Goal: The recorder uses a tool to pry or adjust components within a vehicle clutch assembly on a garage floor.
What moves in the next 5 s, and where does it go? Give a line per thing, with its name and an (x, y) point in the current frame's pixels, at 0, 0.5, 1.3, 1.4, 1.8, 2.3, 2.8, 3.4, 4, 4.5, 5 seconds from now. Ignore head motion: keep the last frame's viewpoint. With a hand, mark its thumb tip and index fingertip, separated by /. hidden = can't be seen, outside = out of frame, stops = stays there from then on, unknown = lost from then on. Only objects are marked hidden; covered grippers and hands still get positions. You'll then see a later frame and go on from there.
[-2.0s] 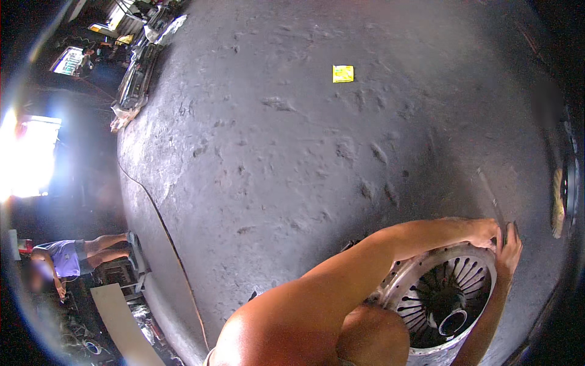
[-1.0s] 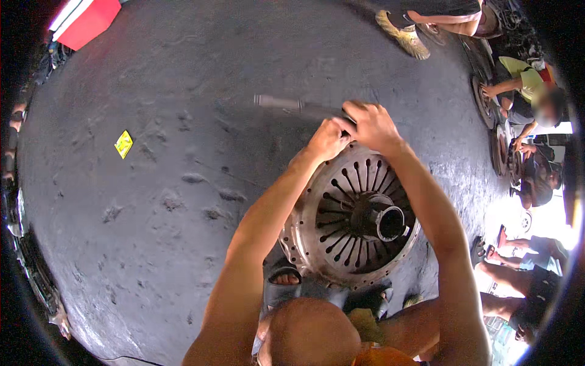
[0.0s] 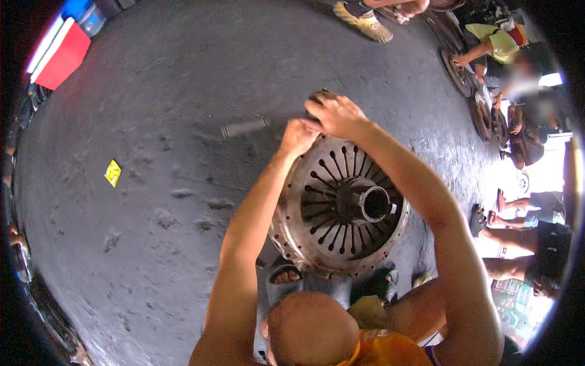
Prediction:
metal ratchet wrench with socket: (272, 121) (283, 97) (283, 91) (283, 89) (283, 87) (305, 88) (373, 82) (424, 153) (420, 210) (421, 187) (421, 151)
long dark bolt: hidden hidden hidden hidden hidden hidden (318, 121) (309, 105) hidden hidden (254, 172)
left hand: (322, 129)/(319, 120) (318, 126)/(313, 123) (318, 121)/(318, 115) (319, 123)/(319, 119) (323, 127)/(320, 121) (331, 126)/(326, 111) (317, 129)/(324, 122) (319, 116)/(318, 102) unknown
right hand: (304, 126)/(308, 109) (304, 112)/(320, 108) (300, 105)/(316, 102) (299, 102)/(314, 98) (302, 101)/(316, 96) (307, 98)/(321, 92) (373, 94)/(380, 96) (426, 173)/(423, 178) (417, 215)/(414, 223) (420, 225)/(418, 222) (425, 175)/(424, 161)

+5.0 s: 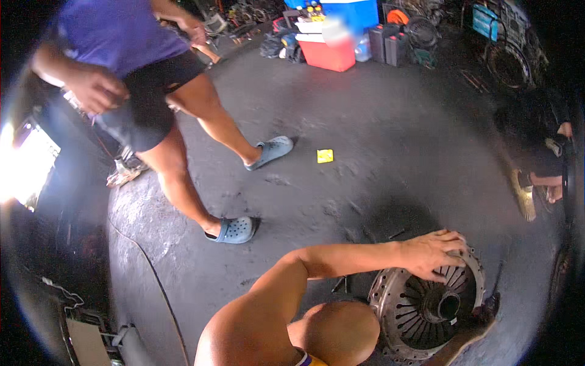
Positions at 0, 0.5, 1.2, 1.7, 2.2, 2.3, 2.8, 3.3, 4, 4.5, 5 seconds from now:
metal ratchet wrench with socket: (495, 295) (427, 273) (401, 275) (402, 264) (302, 251) (300, 256) (304, 264) (321, 269) (324, 265) stops
left hand: (443, 282)/(465, 264) (422, 293)/(421, 271) (407, 280)/(407, 265) (405, 269)/(410, 254) (336, 268)/(337, 254) (332, 269)/(332, 258) (332, 262)/(330, 253) (348, 271)/(354, 261) (377, 332)/(390, 322) (368, 333)/(379, 323) (369, 331)/(377, 322)
right hand: (485, 314)/(491, 306) (436, 274)/(441, 262) (424, 279)/(428, 268) (428, 280)/(428, 270) (486, 307)/(491, 301) (496, 315)/(501, 309) (367, 287)/(374, 276) (357, 303)/(364, 293) (376, 340)/(386, 333) (365, 345)/(375, 337) (364, 338)/(376, 332)

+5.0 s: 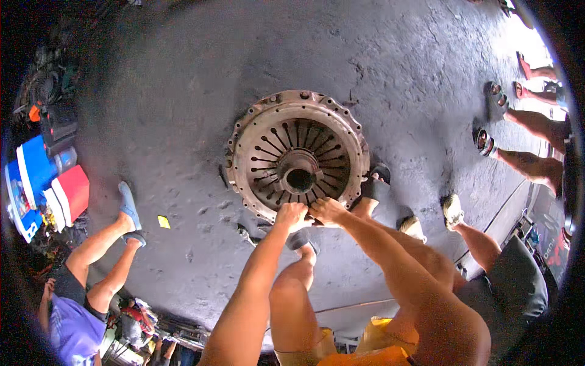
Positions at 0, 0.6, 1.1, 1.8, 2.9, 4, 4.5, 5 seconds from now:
clutch cover with diaphragm spring: (298, 160) (295, 164) (298, 167) (302, 151) (391, 56) (429, 32) (423, 20) (419, 9)
left hand: (310, 222)/(304, 211) (305, 221)/(300, 215) (306, 236)/(298, 221) (285, 206)/(282, 203) (428, 41)/(394, 61) (459, 28)/(445, 3) outside outside
right hand: (316, 225)/(314, 212) (312, 219)/(313, 215) (311, 233)/(316, 223) (292, 217)/(313, 209) (416, 62)/(423, 80) outside/(439, 15) (460, 1)/outside (463, 8)/(456, 9)

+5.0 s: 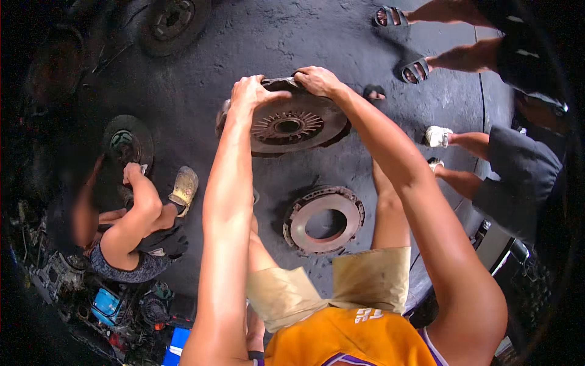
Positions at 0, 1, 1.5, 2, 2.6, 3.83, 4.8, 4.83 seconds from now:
clutch cover with diaphragm spring: (285, 119) (287, 101) stops
left hand: (287, 98)/(261, 78) (283, 42)/(269, 41) (222, 181)/(218, 183) (335, 307)/(334, 308) (369, 293)/(368, 289) (345, 263)/(337, 261) (332, 315)/(329, 313) (331, 309)/(329, 306)
right hand: (300, 81)/(297, 81) (300, 55)/(301, 49) (333, 118)/(342, 107) (404, 127)/(405, 121) (376, 180)/(370, 161) (343, 249)/(329, 245) (336, 234)/(325, 228) (336, 234)/(326, 229)

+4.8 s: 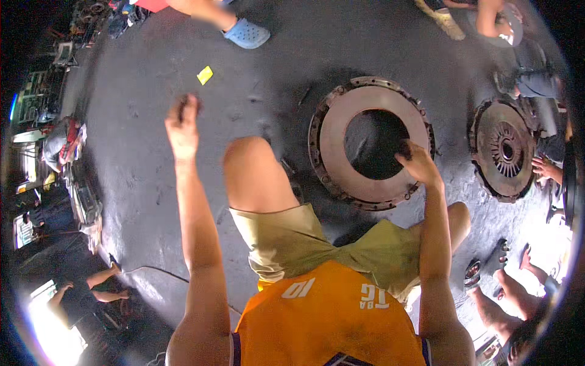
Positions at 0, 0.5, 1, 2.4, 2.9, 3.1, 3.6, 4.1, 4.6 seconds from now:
left hand: (197, 105)/(199, 107) (258, 161)/(253, 164) (262, 159)/(256, 163) (266, 160)/(259, 164) (269, 158)/(260, 161) (268, 161)/(260, 163) (265, 166)/(256, 168) (260, 173)/(251, 175) (259, 166)/(251, 169)
right hand: (399, 155)/(407, 140) (392, 164)/(402, 147) (389, 159)/(398, 141) (382, 161)/(389, 141) (383, 159)/(392, 140) (381, 159)/(390, 140) (374, 175)/(382, 159) (383, 108)/(406, 110) (394, 107)/(416, 111)

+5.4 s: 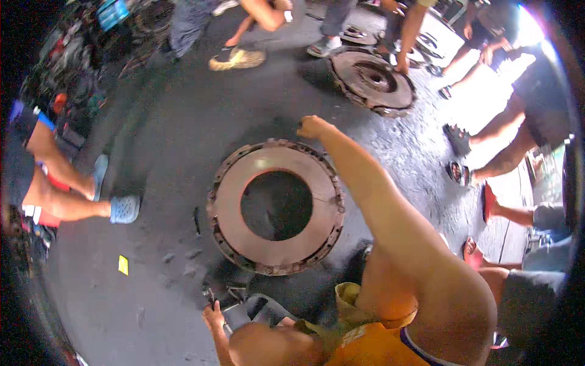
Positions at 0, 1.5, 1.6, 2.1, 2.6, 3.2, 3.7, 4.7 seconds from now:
left hand: (218, 302)/(213, 305) (210, 302)/(201, 305) (210, 302)/(201, 305) (210, 301)/(207, 305) (210, 302)/(202, 308) (210, 302)/(207, 307) (209, 303)/(202, 307) (210, 302)/(202, 306)
right hand: (297, 134)/(302, 128) (316, 135)/(323, 136) (315, 136)/(321, 136) (312, 139)/(316, 136) (314, 137)/(317, 137) (317, 137)/(319, 138) (314, 138)/(319, 135) (312, 138)/(318, 138)

